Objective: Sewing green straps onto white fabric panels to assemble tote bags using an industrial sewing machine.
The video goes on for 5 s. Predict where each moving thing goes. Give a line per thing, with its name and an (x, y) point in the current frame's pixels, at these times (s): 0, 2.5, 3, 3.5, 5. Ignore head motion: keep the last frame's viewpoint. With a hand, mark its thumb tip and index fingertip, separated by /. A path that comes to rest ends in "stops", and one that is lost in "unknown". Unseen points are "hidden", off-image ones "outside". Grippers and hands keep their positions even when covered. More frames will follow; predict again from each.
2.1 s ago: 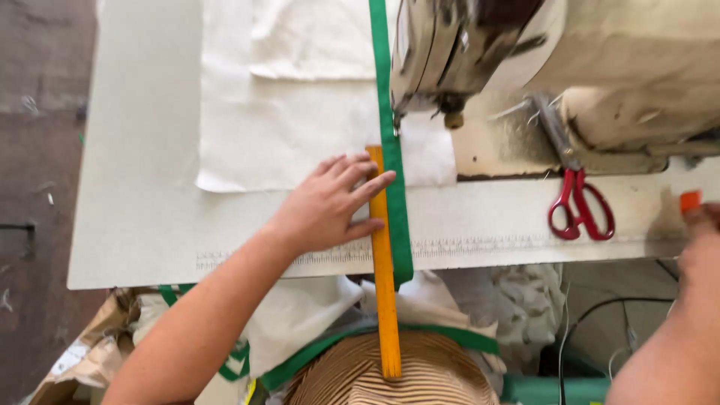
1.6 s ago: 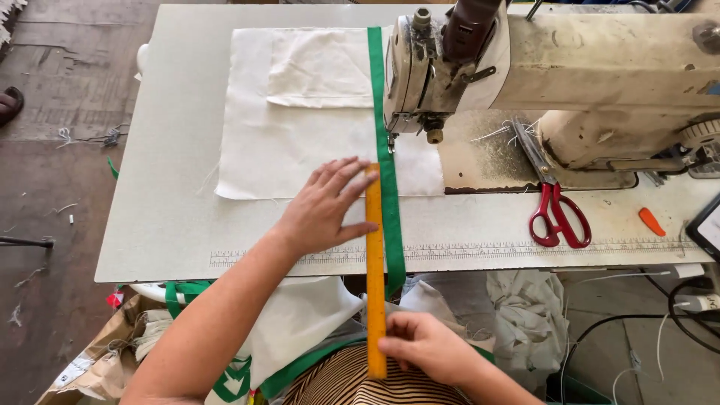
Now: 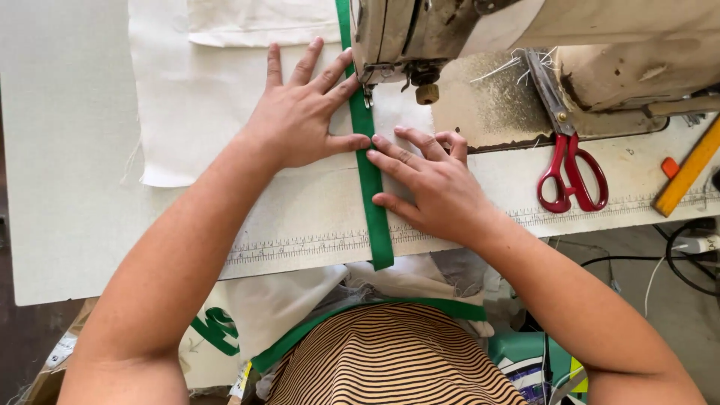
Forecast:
white fabric panel with pocket: (270, 79) (267, 60) (269, 59) (275, 60) (275, 165)
green strap: (363, 129) (364, 122) (366, 124) (366, 125) (391, 116)
left hand: (372, 138)/(361, 71) (373, 114)/(357, 54) (375, 111)/(360, 50) (352, 56)/(346, 10) (271, 107)/(227, 70)

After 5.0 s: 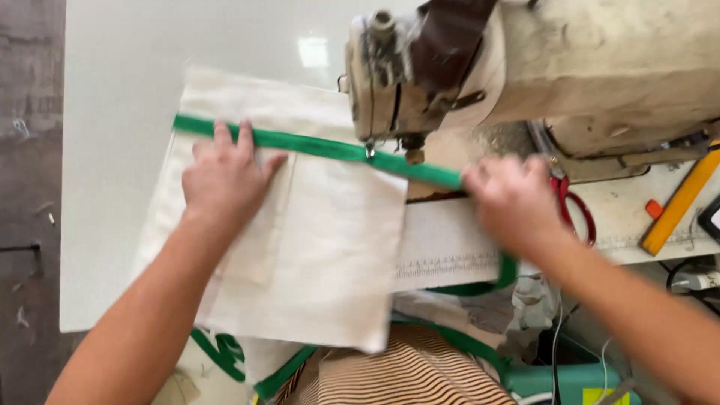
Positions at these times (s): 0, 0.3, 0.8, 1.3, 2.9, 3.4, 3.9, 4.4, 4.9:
white fabric panel with pocket: (283, 208) (299, 209) (299, 213) (293, 207) (292, 202) (293, 200) (296, 198) (298, 202) (347, 215)
green strap: (388, 163) (364, 157) (375, 156) (379, 156) (383, 143) (384, 142) (383, 143) (360, 144) (345, 157)
left hand: (282, 157)/(244, 125) (276, 202)/(239, 169) (363, 188)/(361, 150) (361, 192)/(367, 162) (356, 176)/(361, 146) (357, 175)/(363, 146) (311, 149)/(324, 126) (272, 156)/(280, 130) (295, 215)/(301, 175)
right hand: (485, 199)/(470, 173) (497, 156)/(481, 136) (410, 169)/(402, 152) (422, 166)/(406, 161) unknown

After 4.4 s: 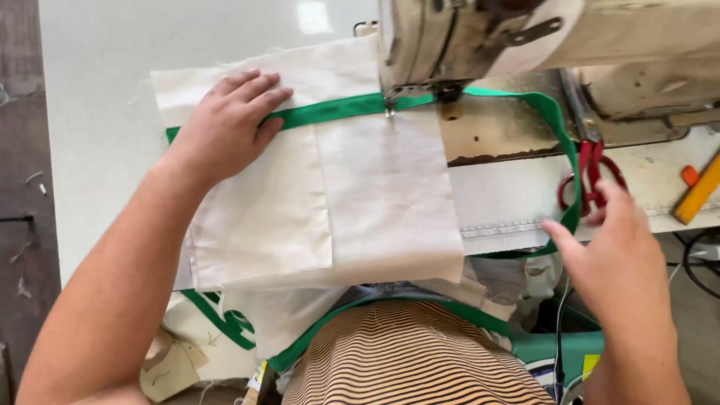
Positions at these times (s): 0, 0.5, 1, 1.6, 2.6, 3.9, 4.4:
white fabric panel with pocket: (309, 169) (362, 182) (425, 183) (454, 183) (454, 167) (450, 146) (451, 134)
green strap: (377, 104) (361, 118) (370, 146) (389, 167) (392, 172) (389, 144) (391, 142)
left hand: (280, 117)/(288, 86) (306, 183)/(312, 138) (373, 184)/(379, 123) (399, 182)/(384, 118) (405, 201)/(390, 133) (402, 205)/(394, 144) (403, 202)/(391, 143)
right hand: (540, 223)/(584, 185) (496, 104)/(509, 78) (406, 177)/(428, 122) (396, 198)/(395, 144) (402, 216)/(393, 162) (400, 207)/(393, 148) (413, 204)/(403, 165)

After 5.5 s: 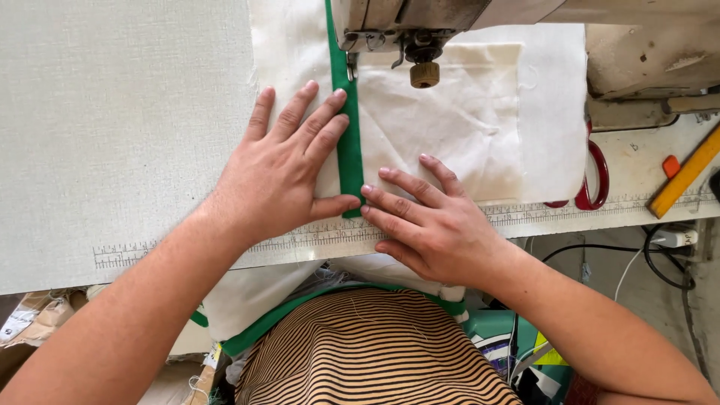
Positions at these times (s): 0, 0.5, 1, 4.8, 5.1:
white fabric panel with pocket: (419, 90) (419, 68) (425, 53) outside outside
green strap: (345, 107) (346, 94) (344, 83) outside outside
left hand: (360, 203)/(344, 117) (357, 166)/(343, 78) (355, 127)/(340, 29) outside (247, 34)/outside
right hand: (373, 244)/(362, 209) (371, 209)/(359, 173) (377, 167)/(359, 136) unknown

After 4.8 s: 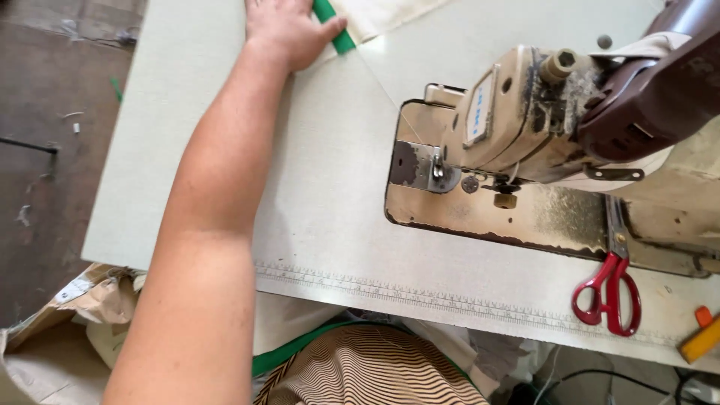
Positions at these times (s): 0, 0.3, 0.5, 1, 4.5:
white fabric panel with pocket: (377, 11) (330, 62) (317, 97) (255, 137) (226, 216)
green strap: (332, 25) (287, 63) (277, 78) (196, 156) (112, 261)
red-handled scissors: (618, 254) (618, 254) (607, 265) (599, 263) hidden
left hand: (351, 22)/(315, 2) (356, 131)/(320, 76) (367, 148)/(327, 85) (341, 197)/(291, 137) outside

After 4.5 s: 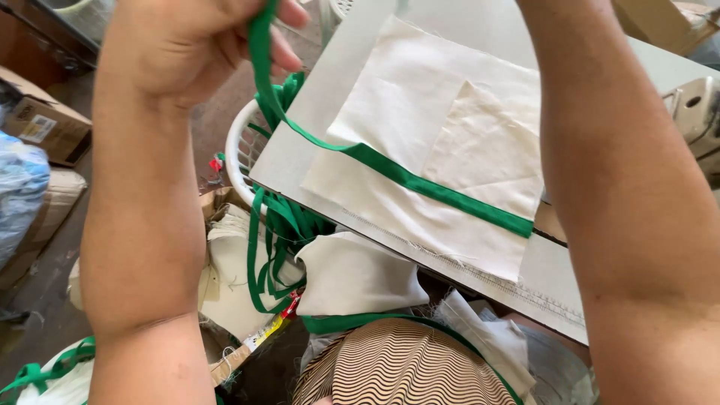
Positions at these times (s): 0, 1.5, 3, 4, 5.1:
white fabric panel with pocket: (433, 146) (412, 145) (426, 160) (429, 171) (422, 193)
green strap: (354, 152) (373, 115) (380, 198) (463, 236) (437, 255)
left hand: outside/(286, 3) (348, 140)/(352, 107) (426, 130)/(440, 106) (440, 153)/(444, 125) (471, 159)/(472, 136)
right hand: outside (442, 186)/(456, 167) (429, 308)/(448, 257) (491, 295)/(467, 278) (465, 240)/(469, 215)

